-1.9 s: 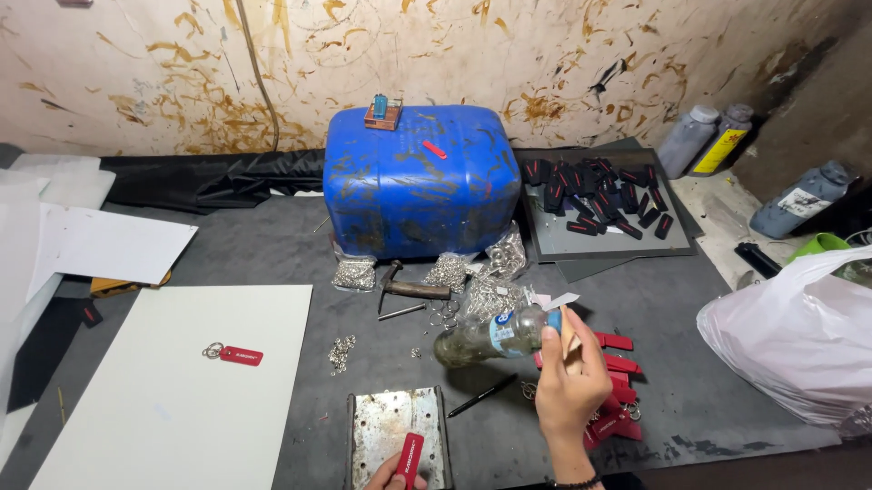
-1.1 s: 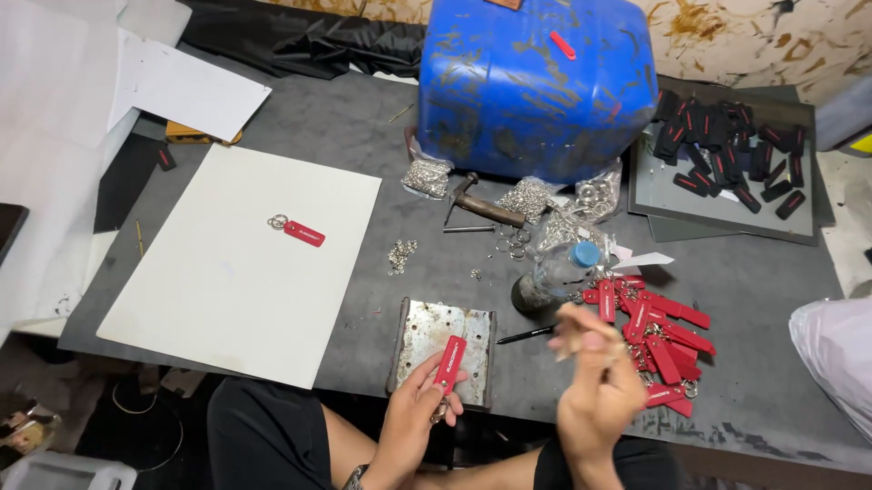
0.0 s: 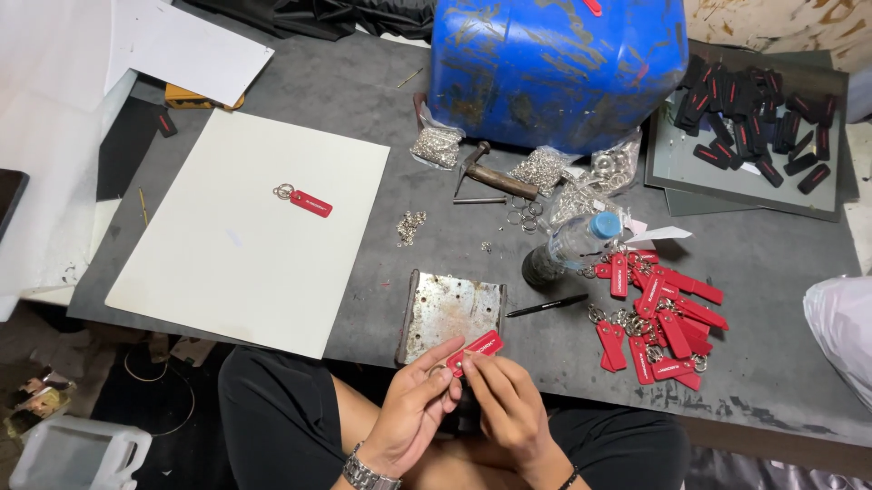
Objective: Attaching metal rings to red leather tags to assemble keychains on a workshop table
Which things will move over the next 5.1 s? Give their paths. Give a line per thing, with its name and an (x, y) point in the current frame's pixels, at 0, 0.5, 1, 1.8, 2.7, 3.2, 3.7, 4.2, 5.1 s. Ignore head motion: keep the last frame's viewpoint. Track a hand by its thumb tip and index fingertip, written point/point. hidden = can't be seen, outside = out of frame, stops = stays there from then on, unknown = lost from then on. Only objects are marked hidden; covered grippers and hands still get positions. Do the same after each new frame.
red leather keychain with metal ring: (474, 353) (465, 344) (469, 352) (476, 348) (474, 356) (470, 359) (465, 354) (460, 362) (455, 344)
small beige wiping cloth: (471, 358) (522, 351) hidden hidden hidden (498, 359) (487, 357) hidden hidden
left hand: (451, 375)/(462, 342) (449, 370)/(458, 344) (453, 376)/(466, 354) (452, 386)/(471, 351) (453, 387)/(471, 348) (445, 398)/(465, 352) (447, 374)/(462, 350) (446, 378)/(462, 355) (443, 369)/(460, 342)
right hand: (470, 388)/(467, 361) (520, 355)/(516, 330) (485, 374)/(471, 344) (482, 387)/(472, 359) (500, 371)/(490, 344) (505, 359)/(493, 330) (495, 355)/(487, 332) (489, 376)/(481, 346) (471, 368)/(461, 341)

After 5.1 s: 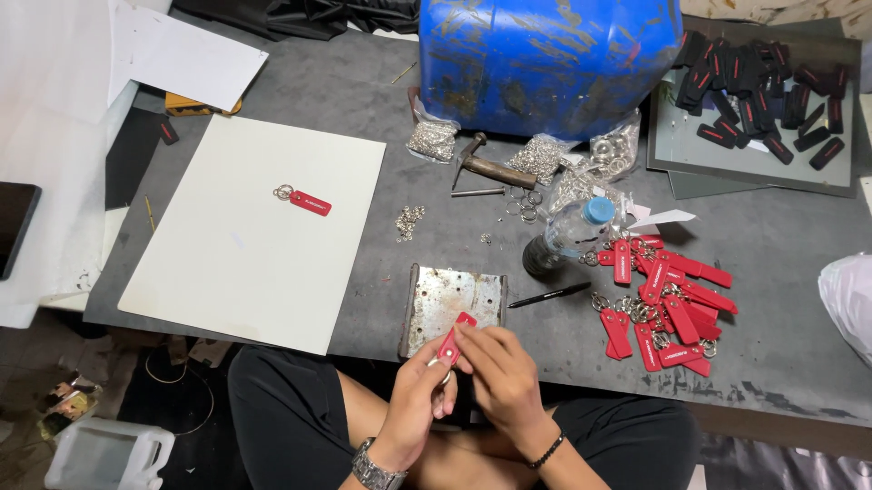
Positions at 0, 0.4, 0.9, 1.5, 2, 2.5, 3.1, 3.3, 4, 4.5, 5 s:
red leather keychain with metal ring: (455, 338) (464, 335) (466, 337) (469, 348) (460, 349) (458, 349) (453, 351) (457, 366) (460, 361) stops
left hand: (444, 363)/(461, 336) (450, 372)/(459, 339) (450, 369)/(465, 341) (452, 378)/(469, 345) (454, 369)/(458, 375) (448, 356)/(482, 351) (408, 341)/(470, 357) (401, 342)/(489, 349) (402, 341)/(484, 345) (397, 346)/(480, 345) (410, 352)/(474, 338)
right hand: (470, 362)/(458, 335) (467, 380)/(454, 354) (475, 373)/(465, 348) (503, 341)/(491, 314) (497, 350)/(489, 324) (499, 349)/(495, 322) (459, 389)/(450, 359) (486, 370)/(472, 335) (452, 415)/(439, 390) (463, 411)/(451, 379) (464, 410)/(458, 379)

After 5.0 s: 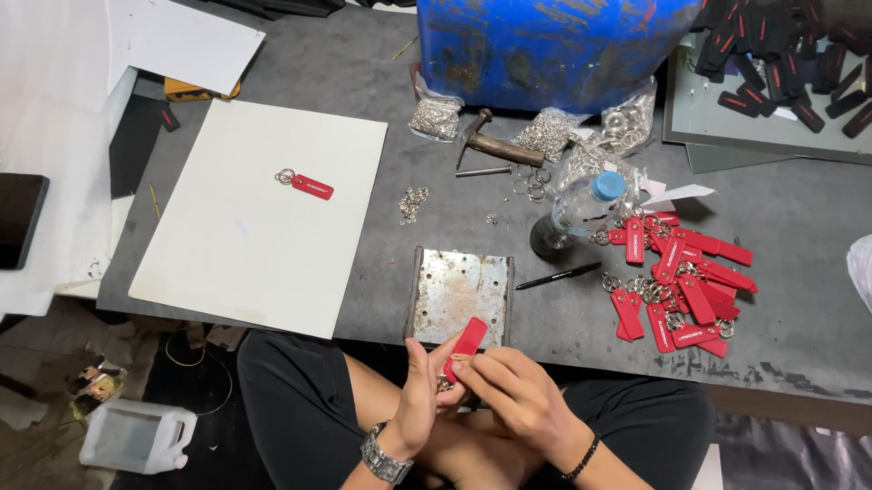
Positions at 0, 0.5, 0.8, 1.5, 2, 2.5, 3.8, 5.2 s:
red leather keychain with metal ring: (466, 347) (464, 348) (459, 344) (482, 331) (482, 330) (483, 332) (478, 325) (483, 330)
small beige wiping cloth: hidden (458, 361) (518, 339) (513, 366) (474, 358) (476, 366) (507, 358) (526, 359)
left hand: (410, 338)/(477, 323) (410, 337)/(481, 324) (398, 334)/(480, 323) (459, 350)/(471, 358) (456, 351)/(468, 362) (457, 352)/(470, 359) (453, 348)/(465, 350) (456, 351)/(470, 358)
right hand: (465, 396)/(458, 365) (465, 393)/(455, 368) (528, 349)/(505, 344) (511, 323)/(496, 330) (475, 363)/(469, 338) (478, 365)/(472, 351) (496, 358)/(493, 342) (514, 357)/(501, 347)

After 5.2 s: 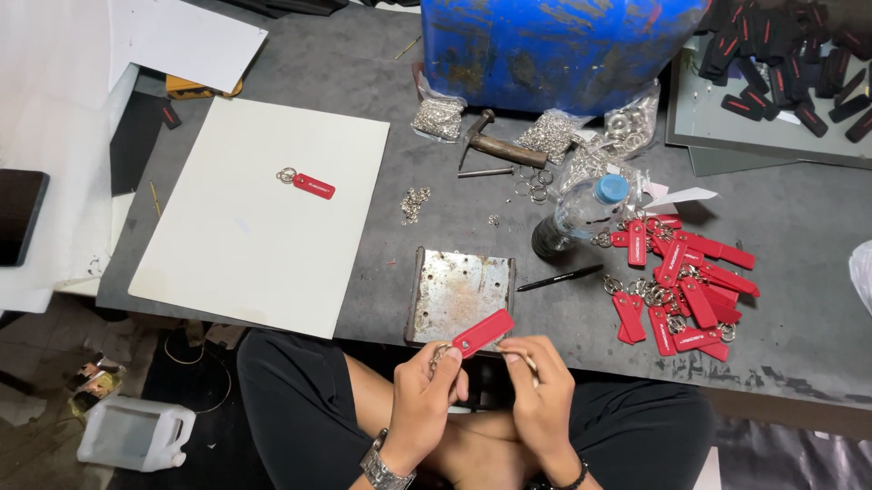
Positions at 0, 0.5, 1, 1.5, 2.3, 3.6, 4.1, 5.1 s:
red leather keychain with metal ring: (481, 333) (497, 342) (481, 327) (477, 333) (474, 328) (481, 328) (486, 339) (475, 332)
small beige wiping cloth: (525, 362) (513, 380) (509, 355) (473, 352) (488, 360) hidden hidden hidden
left hand: (454, 354)/(468, 362) (463, 361)/(483, 357) (460, 355)/(476, 349) (457, 359)/(473, 357) (453, 358)/(469, 363) (458, 353)/(478, 347) (461, 362)/(483, 354) (457, 363)/(478, 357)
right hand: (512, 360)/(499, 350) (500, 346)/(495, 352) (498, 356)/(498, 337) (482, 377)/(472, 354) (492, 369)/(488, 351) (484, 373)/(477, 354) (506, 345)/(502, 327) (474, 379)/(465, 360)

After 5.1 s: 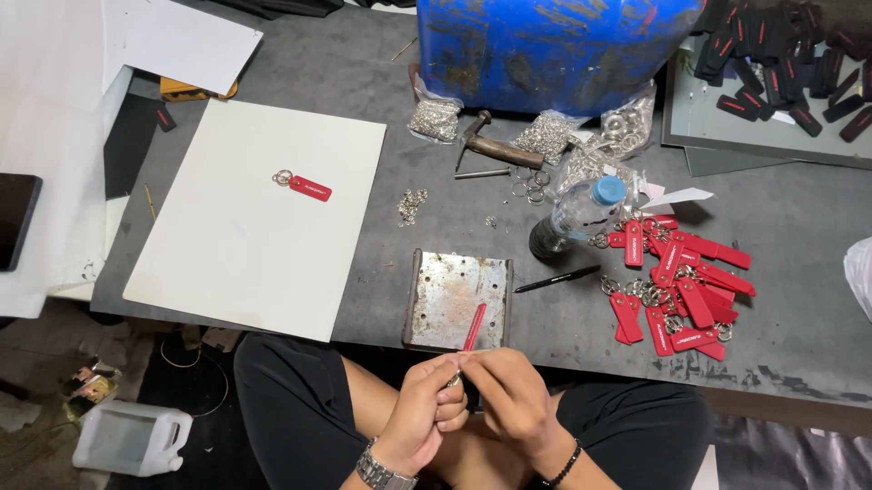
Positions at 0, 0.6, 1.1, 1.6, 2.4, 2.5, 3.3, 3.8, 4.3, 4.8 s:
red leather keychain with metal ring: (473, 333) (485, 348) (485, 356) (466, 348) (469, 338) (469, 334) (488, 343) (457, 360) (451, 375) (440, 364)
small beige wiping cloth: hidden (507, 301) (519, 381) (492, 334) (509, 335) (504, 342) (484, 374) (467, 397) (502, 364) (465, 338)
left hand: (454, 364)/(475, 359) (456, 369)/(468, 383) (462, 369)/(462, 366) (459, 369)/(453, 355) (444, 357)/(456, 346) (440, 356)/(456, 343) (436, 346)/(444, 342) (431, 341)/(446, 324) (448, 353)/(453, 327) (457, 367)/(470, 350)
right hand: (472, 381)/(463, 362) (519, 324)/(507, 296) (523, 345)/(503, 333) (498, 351)/(490, 329) (529, 319)/(513, 311) (525, 328)/(501, 316) (491, 334)/(478, 330) (472, 370)/(465, 376) (508, 354)/(500, 334) (466, 366)/(453, 337)

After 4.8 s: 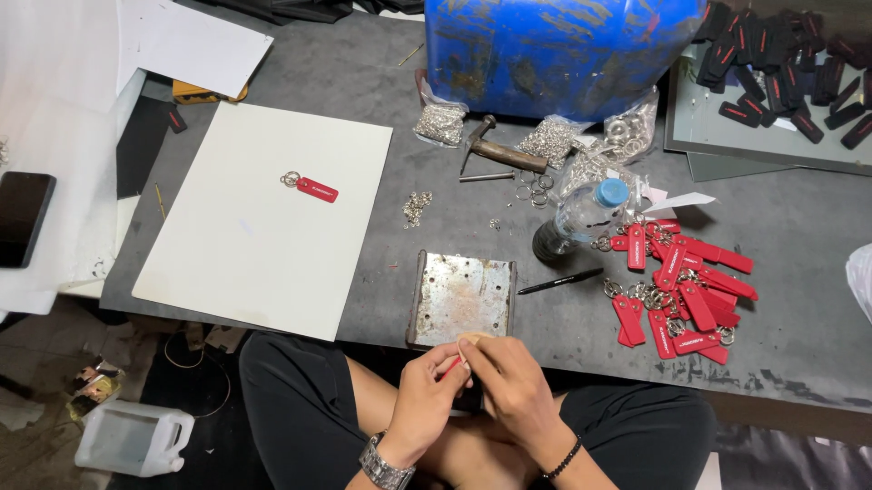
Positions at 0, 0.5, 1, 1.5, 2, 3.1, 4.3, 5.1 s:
red leather keychain with metal ring: (447, 367) (455, 358) (458, 370) (451, 375) (451, 380) (454, 358) (317, 276) (262, 192)
small beige wiping cloth: (473, 342) (476, 348) (483, 328) (488, 331) (492, 355) hidden (502, 367) (520, 326)
left hand: (464, 370)/(477, 354) (460, 362)/(467, 338) (464, 362)/(476, 342) (458, 362)/(471, 339) (451, 361)/(473, 353) (455, 369)/(476, 360) (344, 278)/(348, 264) (411, 271)/(418, 247)
right hand: (474, 369)/(461, 340) (475, 366)/(468, 337) (478, 357)/(472, 325) (497, 351)/(482, 325) (492, 351)/(473, 336) (462, 367)/(456, 340) (511, 383)/(493, 355) (534, 322)/(521, 299)

